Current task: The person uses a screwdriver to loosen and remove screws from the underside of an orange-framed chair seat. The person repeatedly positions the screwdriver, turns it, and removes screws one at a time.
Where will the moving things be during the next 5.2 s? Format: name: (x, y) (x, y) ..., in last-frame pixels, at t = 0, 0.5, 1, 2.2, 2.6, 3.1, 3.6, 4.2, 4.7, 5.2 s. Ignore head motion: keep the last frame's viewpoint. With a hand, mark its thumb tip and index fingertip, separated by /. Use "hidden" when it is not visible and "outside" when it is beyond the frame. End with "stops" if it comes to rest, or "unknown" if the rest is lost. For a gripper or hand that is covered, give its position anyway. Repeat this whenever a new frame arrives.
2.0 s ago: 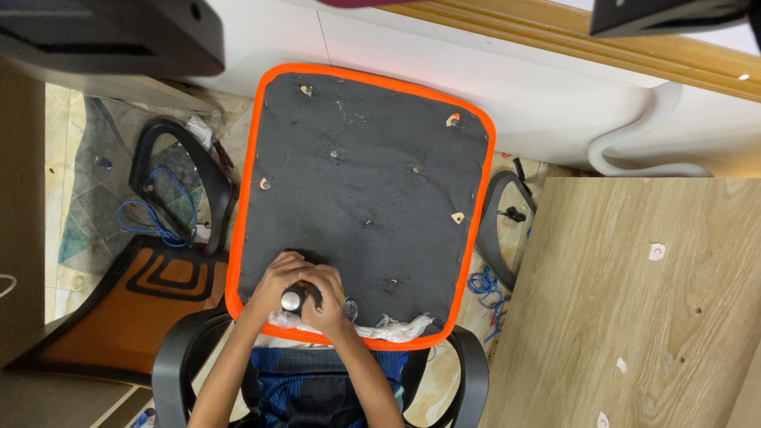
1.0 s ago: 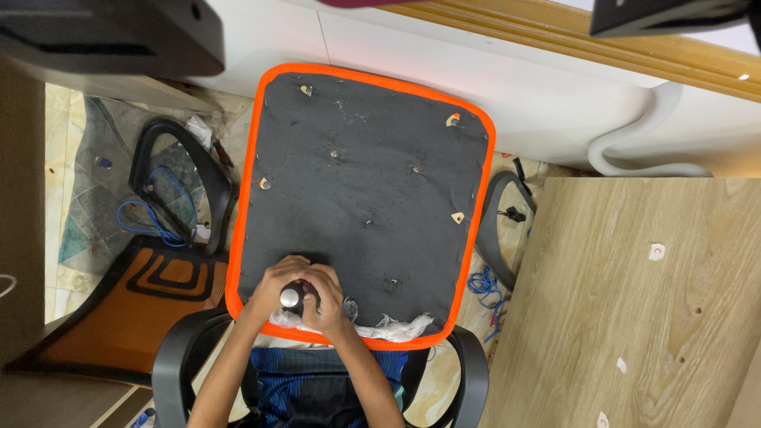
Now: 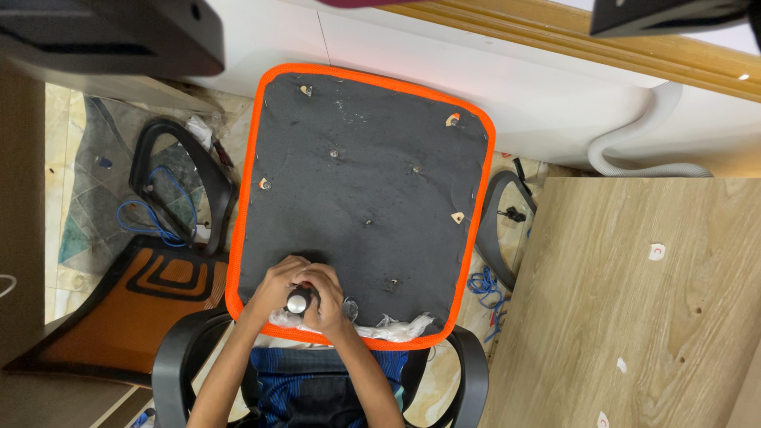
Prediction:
red and black screwdriver: (301, 296) (290, 293) (298, 294) (297, 294) (299, 290) (301, 285) (273, 237) (324, 227) stops
left hand: (310, 282)/(312, 272) (307, 283)/(308, 275) (313, 287)/(313, 280) (310, 285)/(311, 274) (312, 280)/(309, 272) (312, 283)/(312, 272) (291, 260)/(293, 256) (297, 251)/(302, 243) stops
right hand: (306, 290)/(304, 274) (296, 290)/(299, 276) (304, 290)/(304, 274) (302, 291)/(304, 276) (305, 291)/(304, 272) (309, 290)/(303, 268) (304, 264)/(311, 254) (312, 281)/(312, 276) (312, 279)/(310, 269) (313, 282)/(310, 269)

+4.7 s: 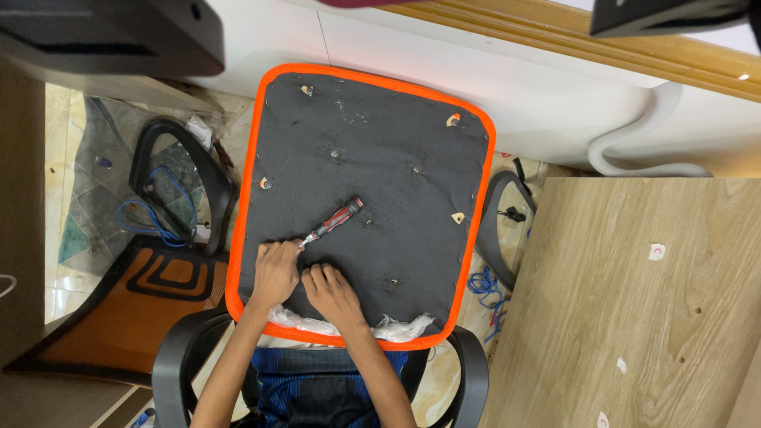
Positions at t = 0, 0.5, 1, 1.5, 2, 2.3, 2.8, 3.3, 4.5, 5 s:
red and black screwdriver: (325, 227) (326, 228) (325, 228) (323, 228) (316, 221) (340, 218) (371, 196) (371, 213) (372, 231) (377, 234)
orange-framed chair seat: (360, 207) (360, 207) (360, 207) (360, 207) (350, 208) (347, 209) (323, 203) (330, 208) stops
left hand: (296, 251)/(301, 243) (296, 253)/(301, 244) (295, 253)/(300, 244) (292, 252)/(297, 244) (283, 247)/(289, 241) (307, 243)/(315, 239) (346, 218)/(350, 223) (346, 227)/(353, 228) (347, 244)/(355, 245) (350, 245)/(357, 247)
right hand: (312, 280)/(309, 269) (312, 282)/(309, 269) (316, 279)/(312, 263) (392, 238)/(398, 233) (444, 234)/(448, 229) (440, 232)/(445, 230) (414, 215)/(421, 209) (359, 266)/(357, 258) (371, 285)/(369, 274) (371, 288)/(366, 271)

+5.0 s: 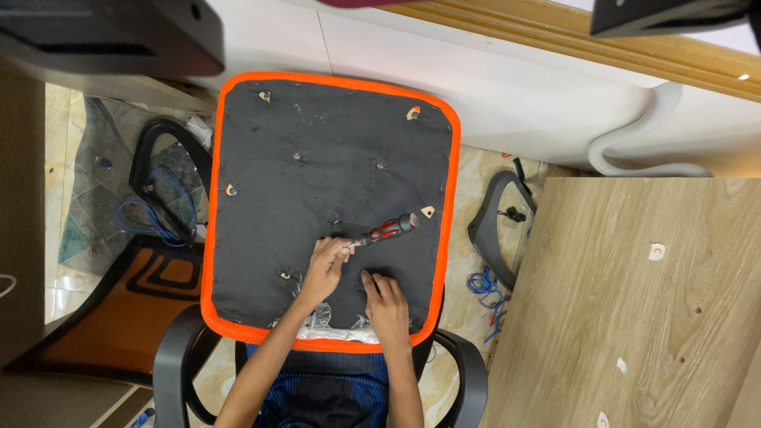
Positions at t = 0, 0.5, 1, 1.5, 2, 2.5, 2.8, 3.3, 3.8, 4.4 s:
left hand: (348, 247)/(356, 249) (357, 259)/(343, 261) (368, 282)/(353, 261) (365, 291)/(354, 266) (356, 285)/(351, 269) (357, 259)/(346, 266) stops
right hand: (370, 290)/(364, 272) (367, 283)/(368, 276) (374, 282)/(377, 275) (366, 285)/(368, 279) (365, 289)/(365, 282) (354, 287)/(366, 277) stops

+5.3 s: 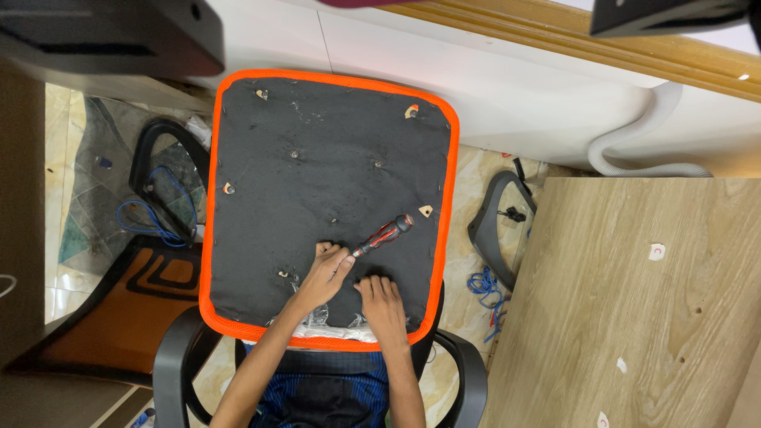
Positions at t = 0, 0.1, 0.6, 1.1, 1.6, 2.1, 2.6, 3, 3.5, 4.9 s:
red and black screwdriver: (376, 240) (376, 240) (376, 240) (376, 239) (373, 240) (403, 309) (387, 296) (375, 301) (362, 305) (368, 317)
left hand: (352, 257)/(346, 268) (352, 258)/(347, 268) (352, 258)/(346, 269) (352, 258)/(345, 270) (351, 259)/(346, 272) (367, 281)/(376, 277) (360, 284)/(369, 274) (365, 296)/(363, 284) (358, 285)/(362, 289) (353, 290)/(361, 290)
right hand: (356, 285)/(364, 287) (356, 284)/(366, 288) (353, 278)/(369, 288) (357, 285)/(366, 286) (349, 286)/(366, 283) (377, 288)/(379, 286) (375, 289)/(370, 286) (368, 291)/(368, 287) (365, 291)/(362, 287) (348, 312)/(354, 296)

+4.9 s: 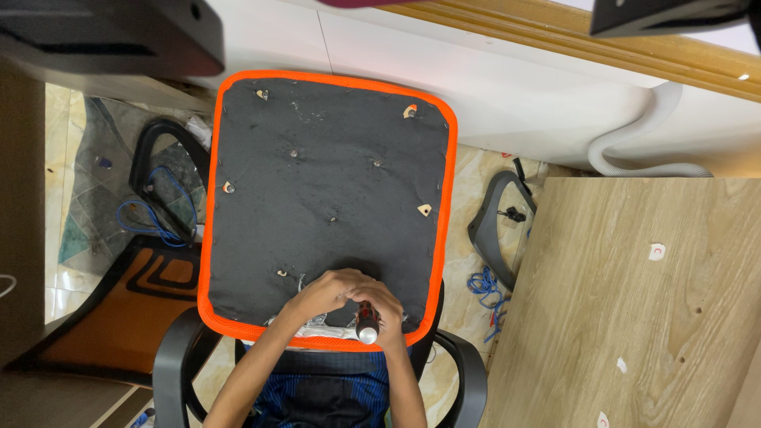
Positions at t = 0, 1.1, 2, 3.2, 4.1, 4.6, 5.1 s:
red and black screwdriver: (367, 317) (375, 316) (353, 308) (367, 317) (379, 313) (370, 315) (371, 317)
left hand: (352, 290)/(361, 290) (350, 291)/(364, 291) (350, 290)/(355, 293) (361, 307)/(361, 291) (353, 289)/(365, 290) (356, 293)/(361, 291) (354, 287)/(361, 287)

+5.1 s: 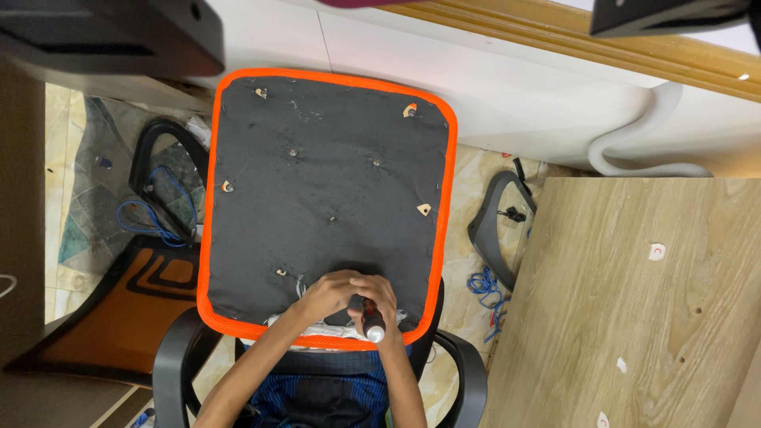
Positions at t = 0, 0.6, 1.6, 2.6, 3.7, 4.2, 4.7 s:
red and black screwdriver: (371, 317) (371, 315) (367, 313) (366, 317) (350, 322) (360, 320) (371, 310)
right hand: (345, 303)/(361, 290) (348, 297)/(374, 301) (349, 307)/(359, 288) (344, 301)/(370, 298) (341, 306)/(347, 294) (340, 310)/(351, 294) (349, 300)/(364, 285)

